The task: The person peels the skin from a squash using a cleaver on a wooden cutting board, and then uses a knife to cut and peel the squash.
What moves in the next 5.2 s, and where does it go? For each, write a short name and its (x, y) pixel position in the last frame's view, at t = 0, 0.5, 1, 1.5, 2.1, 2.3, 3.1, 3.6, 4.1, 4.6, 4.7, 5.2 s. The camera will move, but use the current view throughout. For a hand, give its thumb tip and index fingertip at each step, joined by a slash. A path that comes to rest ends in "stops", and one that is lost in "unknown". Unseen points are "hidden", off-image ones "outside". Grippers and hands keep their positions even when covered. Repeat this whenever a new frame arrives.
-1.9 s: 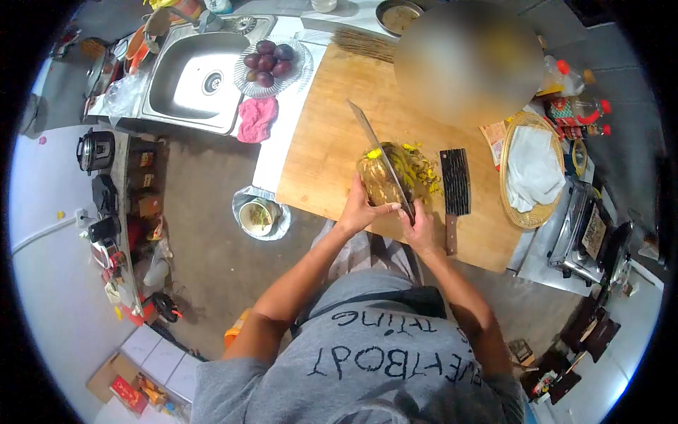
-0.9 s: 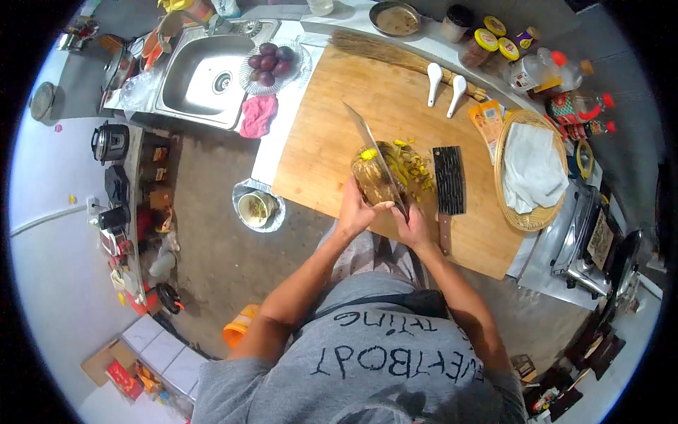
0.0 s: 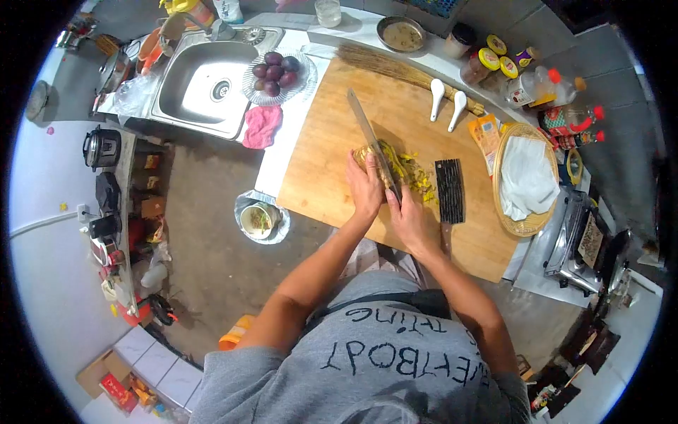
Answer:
brown-yellow squash: (375, 170) (371, 163) (373, 160) (372, 159) (371, 156) (371, 155) (370, 154) (372, 154) (375, 147) (370, 166) (371, 166) (377, 169)
long pointed steel knife: (375, 147) (371, 143) (370, 140) (370, 140) (363, 134) (363, 134) (361, 135) (365, 134) (367, 123) (363, 139) (366, 138) (370, 140)
left hand: (369, 157)/(350, 152) (372, 160)/(353, 151) (374, 161)/(354, 145) (373, 164)/(355, 146) (376, 162)/(355, 143) (377, 160)/(355, 142) (375, 157)/(354, 140) (372, 155)/(354, 140) (369, 139)/(355, 128) (370, 167)/(352, 151) stops
right hand: (389, 192)/(399, 186) (382, 176)/(387, 185) (381, 169)/(383, 183) (379, 164)/(384, 179) (372, 146)/(379, 172) (371, 145)/(377, 167) (369, 145)/(380, 173) (379, 168)/(391, 171) (378, 143)/(387, 159) (374, 163)/(377, 176) (379, 161)/(379, 175) (385, 143)/(393, 165)

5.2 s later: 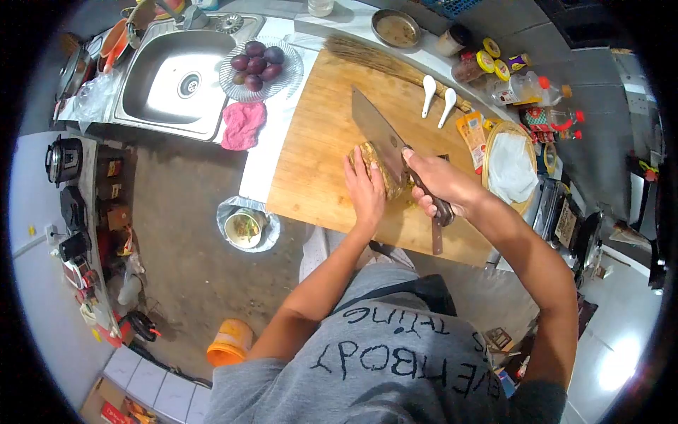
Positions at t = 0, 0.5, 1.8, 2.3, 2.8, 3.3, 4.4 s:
brown-yellow squash: (379, 171) (387, 174) (387, 175) (387, 177) (392, 178) (390, 176) (394, 182)
long pointed steel knife: (389, 147) (400, 167) (392, 167) (390, 173) (391, 172) (409, 174) (381, 177)
left hand: (373, 166)/(356, 149) (377, 167)/(358, 151) (385, 172)/(368, 156) (380, 171)/(363, 158) (386, 174)/(370, 157) stops
right hand: (405, 151)/(412, 174) (412, 183)/(415, 207) (407, 208)/(403, 224) (406, 211)/(399, 216) (406, 208)/(397, 209) (420, 191)/(419, 220) (400, 218)/(399, 228)

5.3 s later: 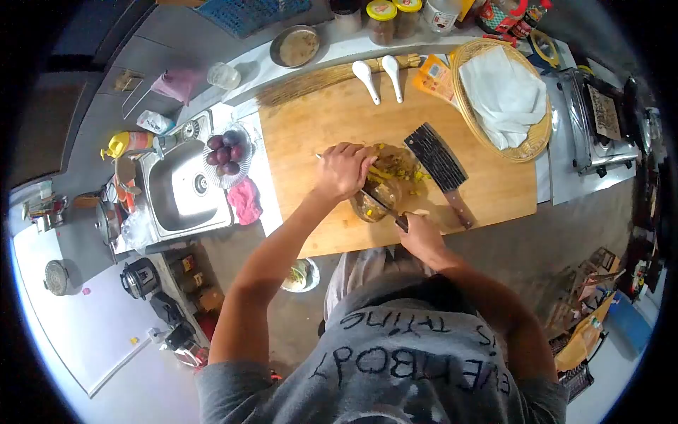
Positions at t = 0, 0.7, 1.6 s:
left hand: (371, 159)/(371, 150) (370, 154)/(373, 136) (368, 164)/(370, 148)

